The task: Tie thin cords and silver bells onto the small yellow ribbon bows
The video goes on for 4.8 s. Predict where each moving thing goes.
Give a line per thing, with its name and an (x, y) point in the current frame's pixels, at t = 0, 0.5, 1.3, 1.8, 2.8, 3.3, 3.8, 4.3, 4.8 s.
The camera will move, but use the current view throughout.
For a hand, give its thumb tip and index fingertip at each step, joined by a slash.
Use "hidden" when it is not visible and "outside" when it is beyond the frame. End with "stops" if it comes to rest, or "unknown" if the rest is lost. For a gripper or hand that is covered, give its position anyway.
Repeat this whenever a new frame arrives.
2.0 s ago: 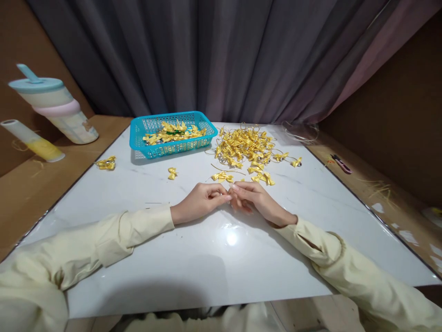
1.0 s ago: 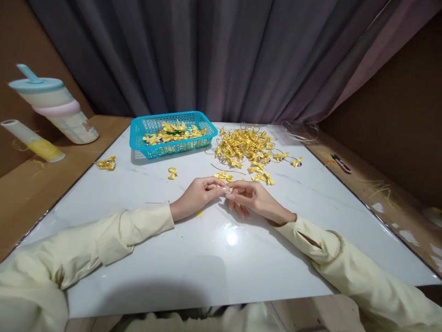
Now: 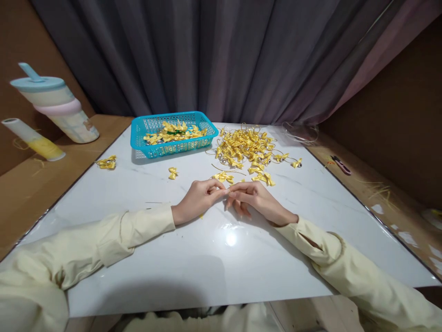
left hand: (228, 191)/(225, 195) (231, 188)/(227, 195) (229, 180)/(221, 192) (236, 197)/(237, 187) (235, 190)/(227, 197) (229, 185)/(229, 190) (231, 192)/(229, 204) (230, 204)/(231, 204) (233, 199)/(231, 203)
right hand: (230, 194)/(225, 198) (235, 190)/(229, 191) (224, 200)/(222, 204) (237, 195)/(228, 192) (240, 192)/(234, 194) (234, 194)/(233, 198) (234, 194)/(236, 201) (229, 194)/(238, 204) (230, 190)/(234, 201)

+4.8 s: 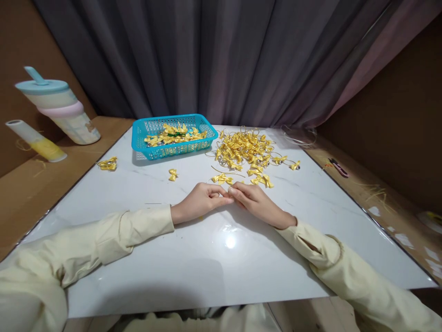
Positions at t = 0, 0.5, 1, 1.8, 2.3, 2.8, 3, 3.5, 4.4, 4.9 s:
thin gold cord: (229, 194) (228, 196) (226, 193) (228, 193) (227, 193) (229, 191) (228, 188) stops
left hand: (232, 200)/(230, 204) (233, 194)/(228, 197) (232, 191)/(225, 194) (227, 190)/(224, 193) (228, 188)/(224, 193) (229, 189)/(224, 194) (230, 189)/(226, 194) (232, 188)/(223, 194) (227, 180)/(227, 190) (226, 197)/(227, 188)
right hand: (229, 191)/(233, 202) (227, 200)/(225, 201) (226, 197)/(225, 198) (224, 195)/(231, 201) (227, 194)/(222, 195) (230, 193)/(224, 198) (231, 192)/(224, 193) (234, 193)/(224, 195) (236, 192)/(224, 192) (234, 194)/(226, 195)

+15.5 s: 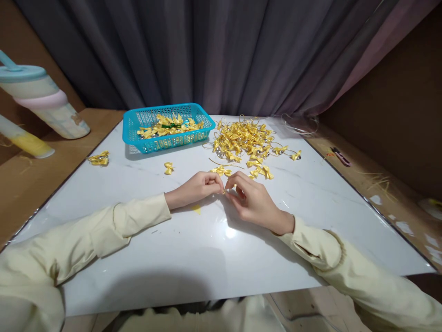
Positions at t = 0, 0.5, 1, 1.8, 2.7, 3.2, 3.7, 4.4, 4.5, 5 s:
thin gold cord: (224, 191) (224, 189) (225, 189) (225, 188) (224, 188) (225, 187) (226, 186) (223, 186) (223, 187) (225, 172)
small yellow ribbon bow: (227, 172) (227, 172) (227, 172) (227, 172) (227, 172) (227, 172) (227, 172) (227, 172) (227, 172) (239, 172)
left hand: (223, 190)/(222, 192) (225, 189)/(222, 191) (224, 190)/(222, 191) (226, 188)/(222, 190) (222, 186)/(221, 188) (223, 185)/(222, 187) (225, 185)/(224, 187) (226, 181)/(227, 180) (225, 179)/(226, 178) (224, 175)/(224, 173)
right hand: (231, 194)/(228, 192) (233, 195)/(227, 194) (231, 193)/(228, 195) (228, 191)/(225, 193) (226, 191)/(225, 194) (228, 188)/(224, 191) (228, 189)/(225, 192) (223, 189)/(223, 199) (224, 189)/(224, 199) (244, 175)/(238, 166)

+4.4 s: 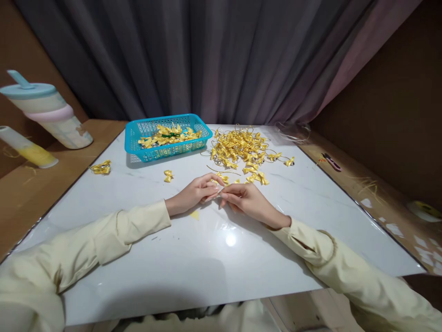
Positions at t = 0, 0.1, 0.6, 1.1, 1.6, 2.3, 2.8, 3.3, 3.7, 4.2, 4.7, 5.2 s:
thin gold cord: (220, 192) (220, 193) (222, 179) (218, 188) (221, 187) (224, 193) (225, 188) (224, 191) stops
small yellow ribbon bow: (224, 179) (224, 179) (235, 178) stops
left hand: (223, 188)/(223, 186) (222, 185)/(223, 184) (221, 182)/(220, 180) (218, 179)/(219, 178) (230, 202)/(229, 193) (228, 197)/(223, 201) (222, 186)/(225, 189) (221, 197)/(226, 199) (225, 202)/(224, 204) (224, 191)/(223, 196) (222, 190)/(221, 195) (223, 192)/(226, 195)
right hand: (220, 195)/(220, 204) (221, 195)/(222, 205) (240, 182)/(234, 173) (219, 195)/(221, 201) (228, 197)/(221, 196) (234, 197)/(227, 201) (232, 194)/(226, 197) (230, 196)/(230, 203) (225, 193)/(232, 203) (221, 196)/(219, 198) (220, 196)/(223, 198) (226, 195)/(221, 176)

